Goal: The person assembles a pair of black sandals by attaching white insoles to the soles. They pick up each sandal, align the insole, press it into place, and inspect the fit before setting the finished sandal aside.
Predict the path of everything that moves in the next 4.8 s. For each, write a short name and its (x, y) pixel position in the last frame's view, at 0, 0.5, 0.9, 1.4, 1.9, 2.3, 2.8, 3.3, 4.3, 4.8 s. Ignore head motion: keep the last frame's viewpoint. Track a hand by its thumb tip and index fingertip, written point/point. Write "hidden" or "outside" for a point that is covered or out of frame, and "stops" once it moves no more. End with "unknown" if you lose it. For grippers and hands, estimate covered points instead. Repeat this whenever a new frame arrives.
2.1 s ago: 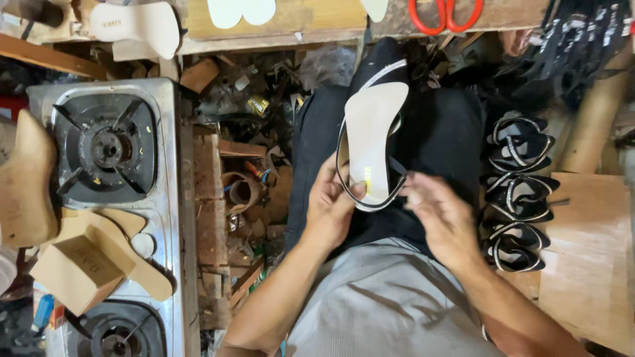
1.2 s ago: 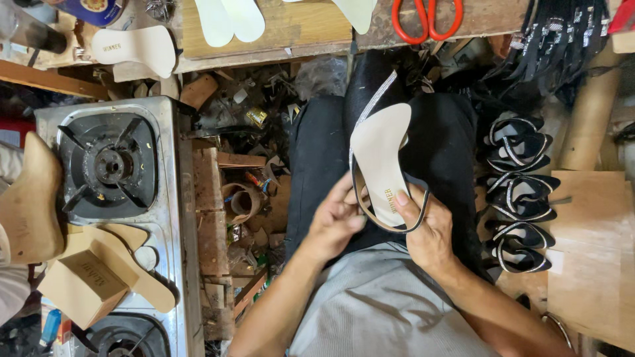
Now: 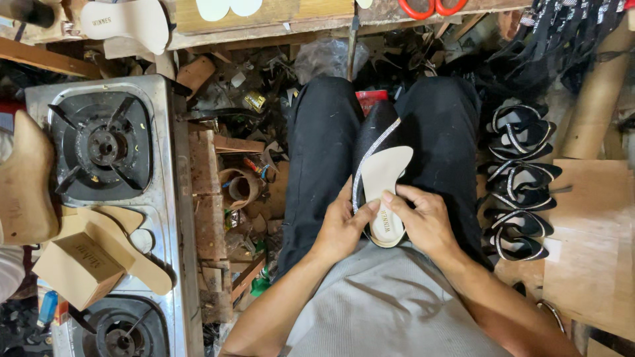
black pointed sandal with rhinestone strap: (381, 171) (378, 172) (368, 164) (369, 156) (382, 159) (381, 162) (373, 164) (375, 167) (358, 175) (343, 172)
white insole: (384, 192) (379, 197) (372, 187) (371, 179) (384, 186) (384, 191) (378, 193) (380, 197) (368, 203) (355, 199)
left hand: (377, 204)/(371, 171) (368, 193)/(362, 171) (365, 185)/(359, 166) (361, 177)/(357, 157) (373, 171)/(364, 160) (370, 169)/(365, 162) (361, 166)/(355, 154) (374, 191)/(357, 159) (316, 124)/(363, 127) (301, 126)/(343, 126)
right hand: (387, 195)/(386, 188) (381, 189)/(383, 192) (379, 198)/(381, 191) (381, 179)/(380, 182) (386, 172)/(385, 166) (385, 169)/(383, 166) (379, 162)/(377, 164) (387, 162)/(385, 164) (361, 180)/(355, 175) (361, 192)/(359, 197)

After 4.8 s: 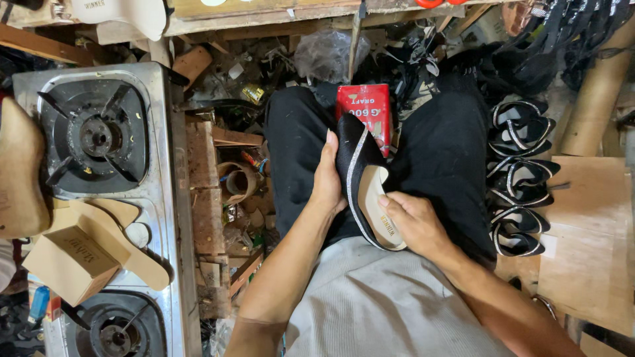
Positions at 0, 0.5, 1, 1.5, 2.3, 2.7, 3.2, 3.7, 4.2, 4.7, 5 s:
black pointed sandal with rhinestone strap: (366, 178) (362, 176) (335, 157) (339, 170) (337, 175) (333, 164) (378, 230) (401, 197) (404, 211) (415, 222) (420, 223)
white insole: (377, 205) (372, 203) (351, 179) (353, 195) (352, 200) (358, 190) (406, 219) (401, 178) (401, 191) (412, 198) (419, 201)
left hand: (329, 132)/(369, 134) (327, 133)/(361, 135) (281, 111)/(338, 109) (282, 124)/(330, 114) (278, 127)/(335, 119) (267, 134)/(335, 118) (365, 205)/(396, 169) (396, 168)/(375, 122) (394, 189)/(374, 141) (397, 201)/(393, 146) (413, 201)/(401, 150)
right hand: (382, 199)/(379, 203) (377, 189)/(386, 203) (387, 199)/(371, 185) (372, 212)/(368, 200) (374, 212)/(367, 208) (394, 201)/(383, 191) (443, 184)/(427, 183) (412, 184)/(411, 157) (419, 190)/(408, 177) (422, 200)/(424, 156) (425, 184)/(429, 161)

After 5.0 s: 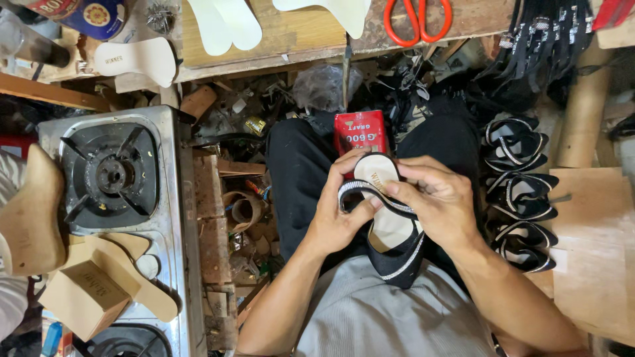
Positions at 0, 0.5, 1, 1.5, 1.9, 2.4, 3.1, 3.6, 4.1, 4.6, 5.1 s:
black pointed sandal with rhinestone strap: (388, 220) (410, 221) (407, 233) (422, 231) (426, 233) (414, 236) (428, 246) (416, 232) (375, 223) (373, 241) (411, 177)
white insole: (385, 201) (410, 202) (406, 215) (419, 215) (425, 219) (411, 223) (427, 233) (413, 211) (352, 213) (355, 241) (395, 202)
left hand: (380, 201)/(364, 159) (406, 206)/(389, 154) (399, 213)/(383, 161) (409, 207)/(401, 163) (413, 199)/(409, 165) (398, 204)/(393, 177) (407, 186)/(409, 191) (389, 191)/(390, 163) (304, 190)/(312, 188) (338, 238)/(342, 233) (367, 226)/(380, 203)
right hand: (390, 187)/(392, 168) (417, 180)/(429, 160) (414, 191)/(424, 173) (422, 190)/(437, 174) (430, 179)/(447, 175) (420, 188)/(435, 174) (428, 202)/(434, 184) (450, 191)/(430, 172) (423, 217)/(407, 201) (411, 215)/(402, 203) (395, 214)/(390, 195)

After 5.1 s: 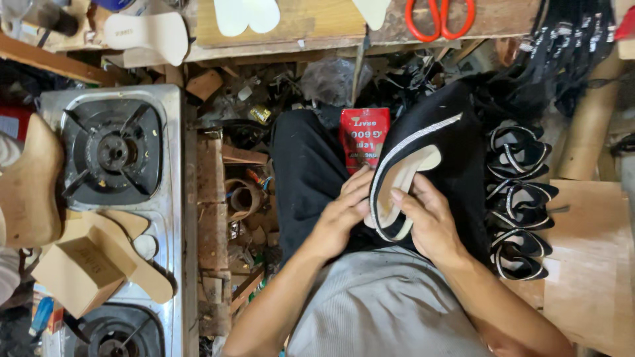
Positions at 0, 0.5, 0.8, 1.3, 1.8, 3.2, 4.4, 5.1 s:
black pointed sandal with rhinestone strap: (415, 161) (408, 153) (401, 151) (401, 157) (384, 169) (376, 217) (362, 212) (349, 206)
white insole: (397, 184) (392, 181) (390, 186) (390, 193) (376, 205) (387, 249) (373, 237) (362, 223)
left hand: (368, 206)/(382, 184) (381, 183)/(384, 165) (380, 174)/(386, 173) (377, 168)/(386, 172) (369, 177)/(368, 158) (349, 162)/(383, 151) (315, 163)/(351, 142) (320, 168)/(348, 148)
right hand: (396, 196)/(392, 178) (386, 193)/(388, 181) (386, 194)/(389, 179) (385, 203)/(393, 189) (376, 211)/(374, 196) (388, 208)/(380, 199) (389, 234)/(385, 219) (349, 264)/(347, 235)

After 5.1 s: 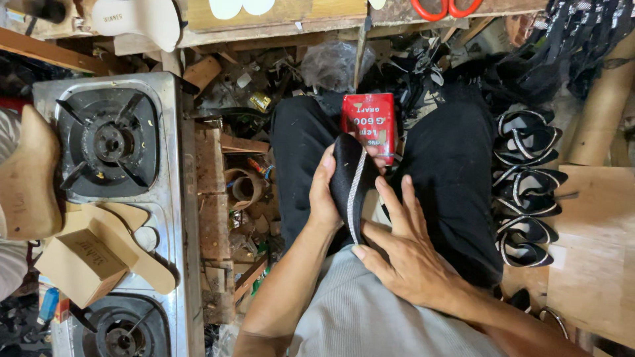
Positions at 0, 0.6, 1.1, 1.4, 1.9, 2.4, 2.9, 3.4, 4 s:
black pointed sandal with rhinestone strap: (357, 196) (355, 200) (353, 200) (352, 190) (358, 186) (364, 188) (361, 189) (353, 182) (337, 188)
white insole: (371, 213) (369, 217) (366, 215) (365, 206) (368, 198) (370, 200) (367, 198) (365, 195) (340, 212)
left hand: (328, 158)/(356, 137) (310, 153)/(345, 141) (315, 166)/(344, 145) (316, 156)/(347, 138) (330, 144)/(361, 136) (333, 138)/(374, 140) (334, 142)/(361, 136) (315, 123)/(352, 126) (305, 128)/(350, 126)
right hand: (358, 255)/(356, 226) (376, 279)/(371, 244) (353, 262)/(351, 227) (349, 254)/(350, 218) (352, 219)/(352, 195) (364, 207)/(373, 174) (370, 194)/(369, 171) (381, 200)/(375, 181) (354, 214)/(342, 191)

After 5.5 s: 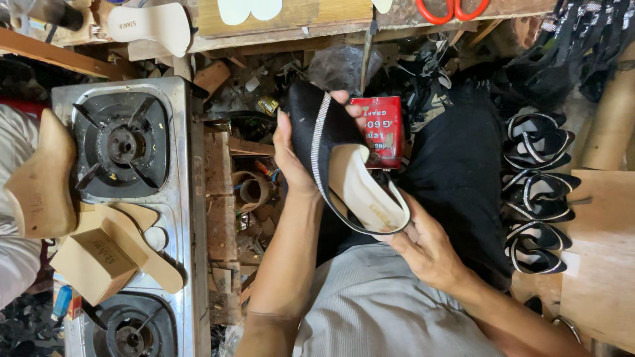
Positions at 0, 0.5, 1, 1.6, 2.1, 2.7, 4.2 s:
black pointed sandal with rhinestone strap: (341, 161) (324, 140) (353, 151) (351, 159) (340, 165) (336, 159) (401, 108)
white insole: (361, 188) (346, 169) (371, 177) (372, 188) (361, 192) (355, 185) (402, 138)
left hand: (274, 112)/(341, 91) (267, 139)/(347, 124) (308, 158)/(362, 140) (299, 157)/(368, 146) (285, 163)/(355, 151) (279, 157)/(350, 141) (386, 197)/(389, 155)
right hand: (390, 236)/(390, 191) (387, 239)/(392, 186) (348, 227)/(351, 186) (367, 253)/(369, 211) (381, 268)/(375, 234) (369, 228)/(371, 187) (400, 198)/(408, 161)

